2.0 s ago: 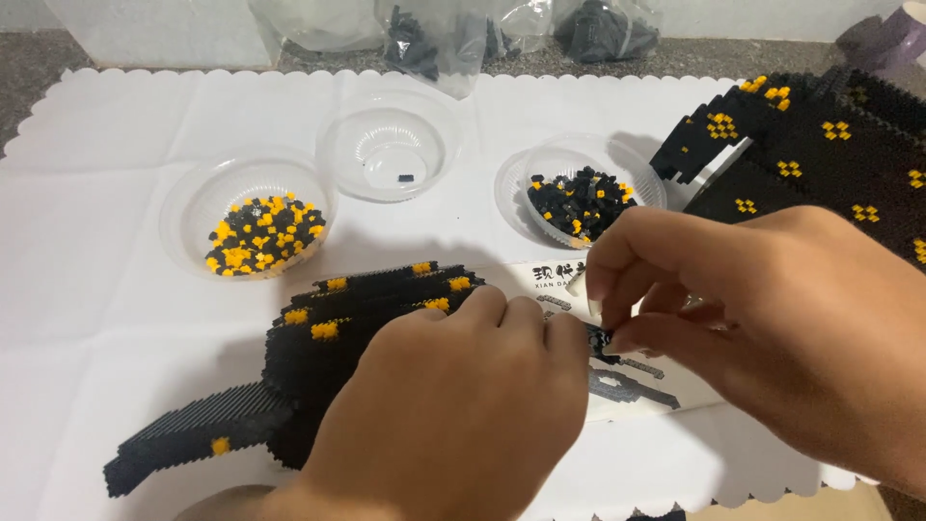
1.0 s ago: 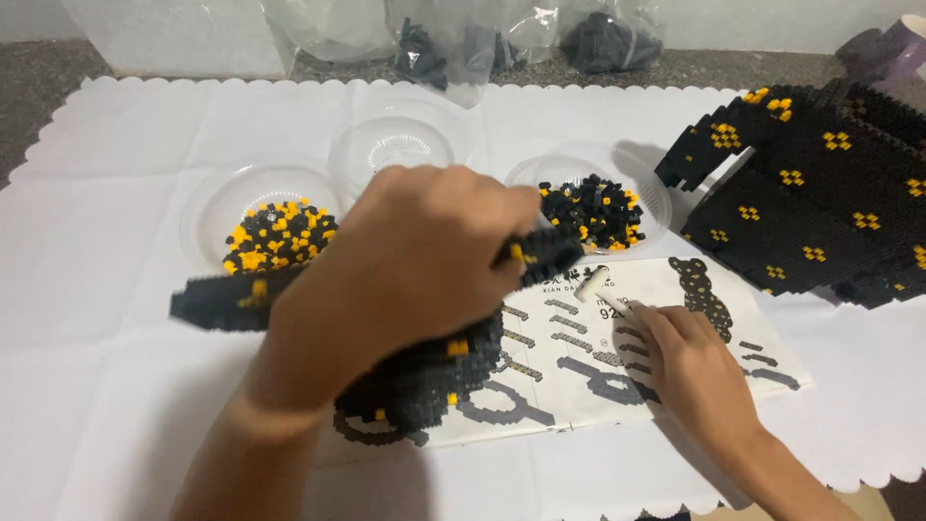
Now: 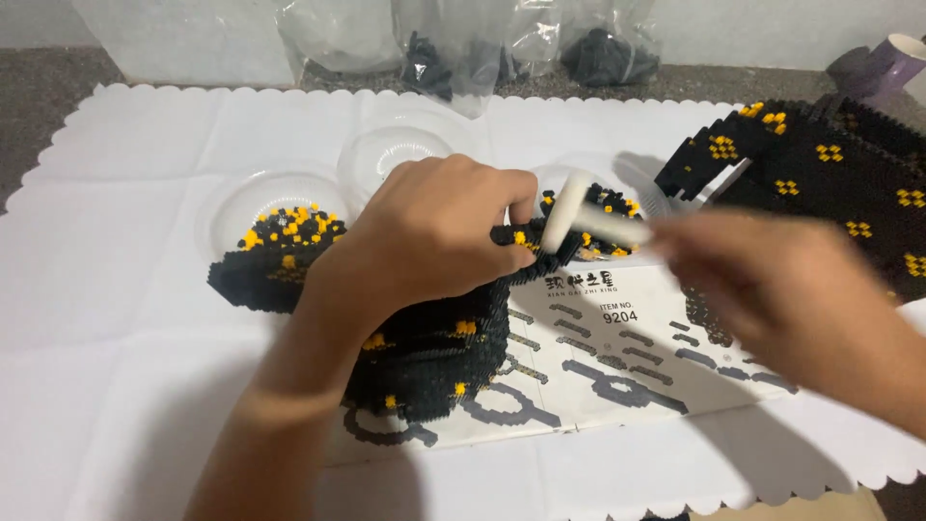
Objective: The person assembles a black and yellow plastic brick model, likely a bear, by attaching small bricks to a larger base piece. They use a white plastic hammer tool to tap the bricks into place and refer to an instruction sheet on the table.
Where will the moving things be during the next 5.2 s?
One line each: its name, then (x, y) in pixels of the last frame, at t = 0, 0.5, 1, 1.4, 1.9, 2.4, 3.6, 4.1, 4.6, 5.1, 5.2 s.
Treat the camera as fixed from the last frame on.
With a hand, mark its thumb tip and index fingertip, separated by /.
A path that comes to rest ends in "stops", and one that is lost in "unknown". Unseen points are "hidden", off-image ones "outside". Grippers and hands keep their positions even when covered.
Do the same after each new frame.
black and yellow brick bear head with ears: (422, 326) (424, 323) (423, 326) (423, 323) (432, 325) (436, 322) (452, 329) (458, 329) stops
small white plastic hammer: (593, 221) (597, 206) (602, 212) (650, 146) (594, 216) (651, 196) (546, 298) stops
left hand: (522, 258)/(501, 239) (522, 260)/(500, 241) (521, 258)/(504, 236) (517, 259)/(498, 235) (520, 255)/(501, 239) (509, 255)/(495, 243) (561, 222)/(518, 243) (560, 214)/(505, 249) (560, 214)/(503, 253) (573, 211)/(497, 258) (568, 211)/(492, 257)
right hand: (682, 275)/(650, 241) (652, 267)/(628, 220) (646, 270)/(618, 247) (730, 208)/(688, 218) (642, 263)/(609, 238) (688, 239)/(651, 218) (568, 308)/(543, 293) stops

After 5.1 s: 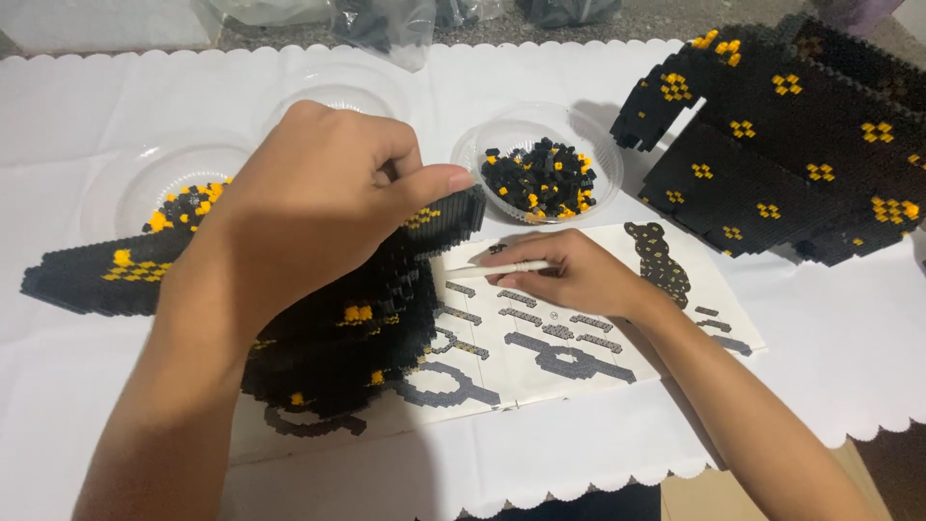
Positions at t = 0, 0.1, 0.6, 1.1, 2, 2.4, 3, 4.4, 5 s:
black and yellow brick bear head with ears: (340, 308) (339, 308) (331, 306) (327, 302) (313, 305) (330, 306) (329, 306) (300, 304) (307, 307)
tiny black brick: hidden hidden hidden hidden (471, 154) (457, 166) (457, 172) (391, 178) hidden
left hand: (467, 169)/(384, 229) (462, 169)/(374, 228) (431, 157)/(390, 187) (405, 156)/(404, 180) (449, 163)/(461, 139) (437, 165)/(459, 168) (447, 175)/(449, 186) (375, 179)/(381, 179) (388, 176)/(392, 179)
right hand: (503, 284)/(476, 266) (500, 285)/(471, 265) (544, 144)/(526, 144) (542, 143)/(520, 136) (495, 174)/(490, 149) (487, 210)/(464, 207) (486, 209)/(464, 202) (432, 223)/(407, 202) (433, 226)/(405, 191)

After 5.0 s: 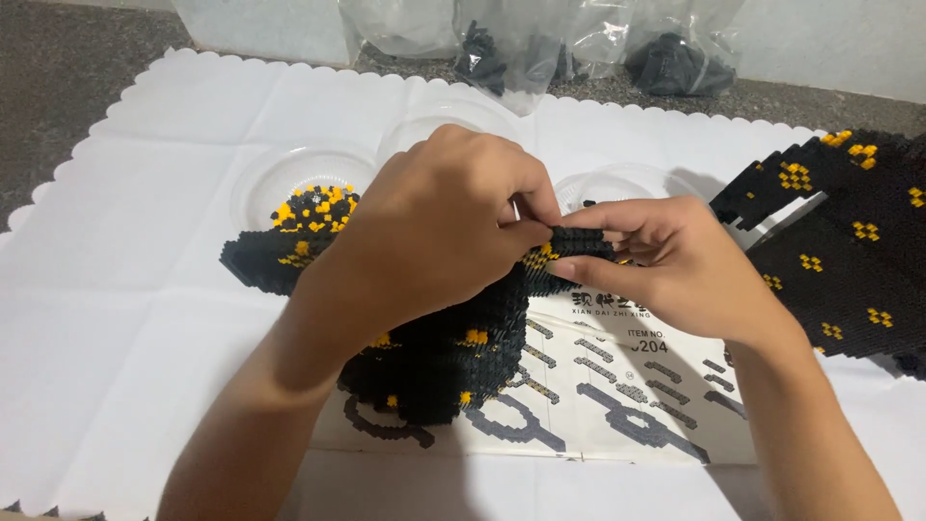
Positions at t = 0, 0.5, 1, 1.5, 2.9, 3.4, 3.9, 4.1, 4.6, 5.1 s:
black and yellow brick bear head with ears: (434, 324) (435, 322) (435, 324) (439, 329) (421, 314) (417, 316) (418, 313) (416, 312) stops
small white plastic hammer: (570, 323) (570, 323) (570, 323) (570, 323) (567, 327) (810, 180) (694, 118) (676, 154) (613, 215) (599, 218)
left hand: (537, 223)/(539, 227) (544, 228)/(541, 234) (537, 218)/(533, 242) (535, 226)/(526, 251) (535, 235)/(539, 238) (529, 234)/(531, 249) (532, 237)/(538, 243) (532, 237)/(535, 242) (525, 226)/(514, 258) (520, 227)/(466, 239)
right hand: (559, 274)/(538, 236) (559, 271)/(537, 240) (562, 272)/(536, 231) (559, 270)/(537, 241) (587, 337)/(588, 342) (853, 268)/(828, 219) (752, 220)/(713, 167) (756, 265)/(715, 259) (706, 306)/(662, 221) (677, 313)/(645, 239)

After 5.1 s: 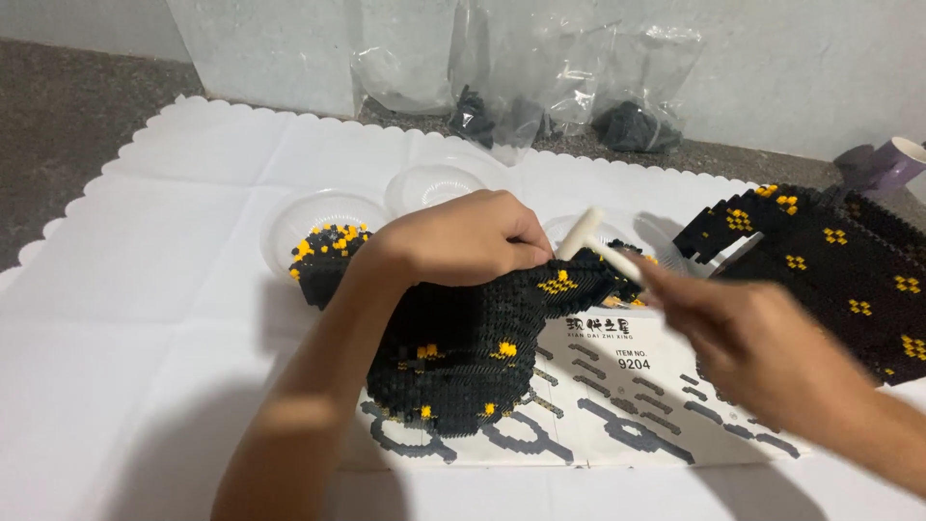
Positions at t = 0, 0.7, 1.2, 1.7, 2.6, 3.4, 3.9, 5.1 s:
black and yellow brick bear head with ears: (454, 330) (461, 326) (481, 334) (496, 338) (498, 341) (502, 349) (491, 338) (481, 337)
small white plastic hammer: (600, 249) (706, 198) (693, 281) (709, 279) (711, 278) (713, 279) (712, 278) (615, 222)
left hand: (542, 255)/(503, 264) (547, 256)/(552, 266) (569, 258)/(583, 262) (595, 264)/(578, 280) (597, 262)/(587, 272) (608, 278)/(590, 288) (555, 271)/(549, 284) (562, 270)/(549, 287)
right hand: (666, 322)/(636, 265) (743, 264)/(713, 218) (717, 317)/(693, 305) (732, 314)/(706, 304) (735, 316)/(710, 302) (737, 317)/(712, 303) (737, 317)/(713, 304) (616, 277)/(618, 264)

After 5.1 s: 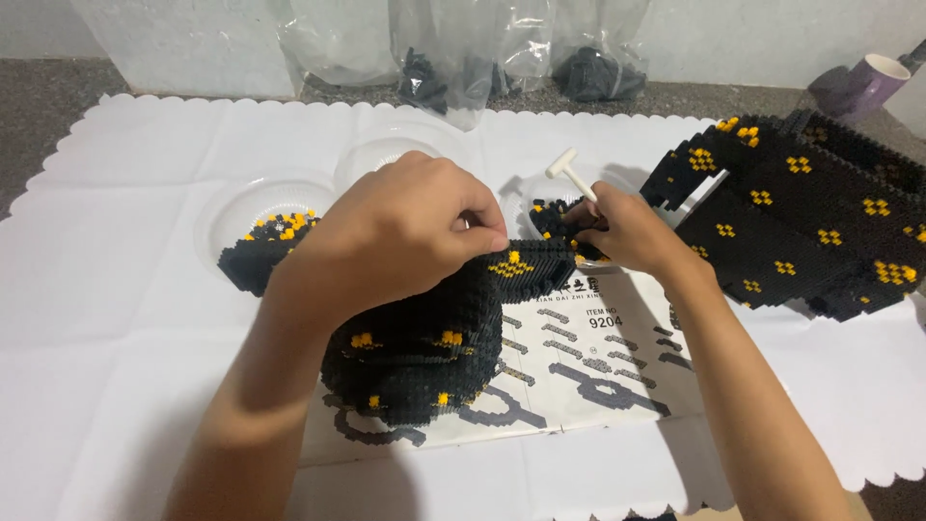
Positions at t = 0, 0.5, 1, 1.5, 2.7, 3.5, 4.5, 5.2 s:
black and yellow brick bear head with ears: (412, 318) (405, 317) (393, 315) (407, 319) (408, 317) (401, 318) (405, 319) (408, 323)
small white plastic hammer: (574, 177) (564, 189) (692, 119) (667, 149) (571, 175) (559, 174) (559, 167) (554, 152)
tiny black brick: hidden hidden (605, 194) (535, 234) (491, 236) (490, 242) hidden hidden
left hand: (496, 235)/(490, 255) (495, 227)/(488, 251) (502, 173)/(494, 196) (525, 237)/(536, 237) (477, 235)/(486, 234) (467, 236)/(484, 256) (470, 233)/(480, 241) (471, 242)/(474, 251)
right hand: (582, 235)/(582, 221) (592, 238)/(595, 230) (612, 196)/(647, 185) (537, 255)/(624, 228) (550, 272)/(622, 236) (540, 259)/(605, 240) (539, 265)/(520, 248) (545, 265)/(592, 215)

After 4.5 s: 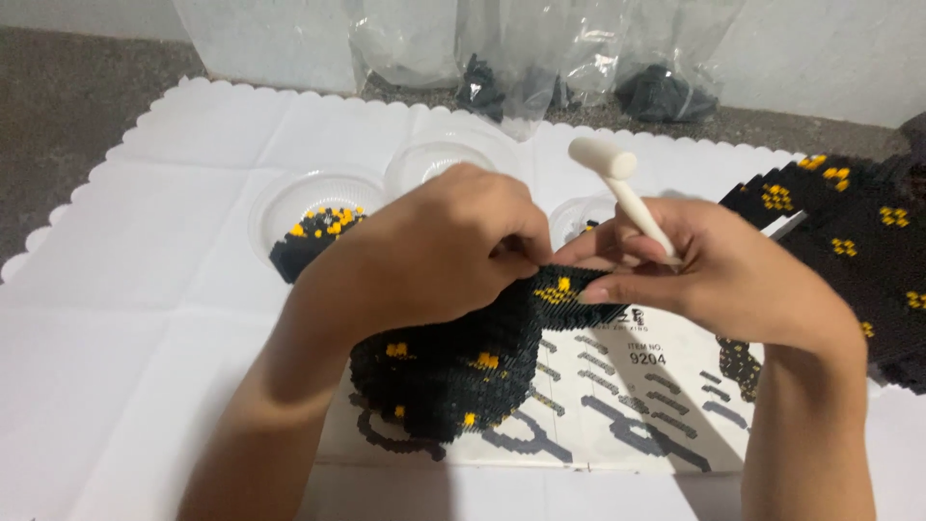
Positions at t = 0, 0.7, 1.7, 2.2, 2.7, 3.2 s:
black and yellow brick bear head with ears: (446, 333) (449, 338) (450, 337) (452, 338) (463, 350) (460, 342)
small white plastic hammer: (627, 195) (623, 178) (636, 178) stops
left hand: (524, 254)/(534, 264) (524, 264)/(526, 274) (526, 255)/(547, 267) (528, 258)/(542, 270) (535, 255)/(521, 281) (526, 264)/(547, 280)
right hand: (593, 296)/(574, 274) (598, 296)/(657, 249) (608, 278)/(673, 243) (608, 277)/(671, 240) (607, 281)/(666, 238) (605, 280)/(663, 231)

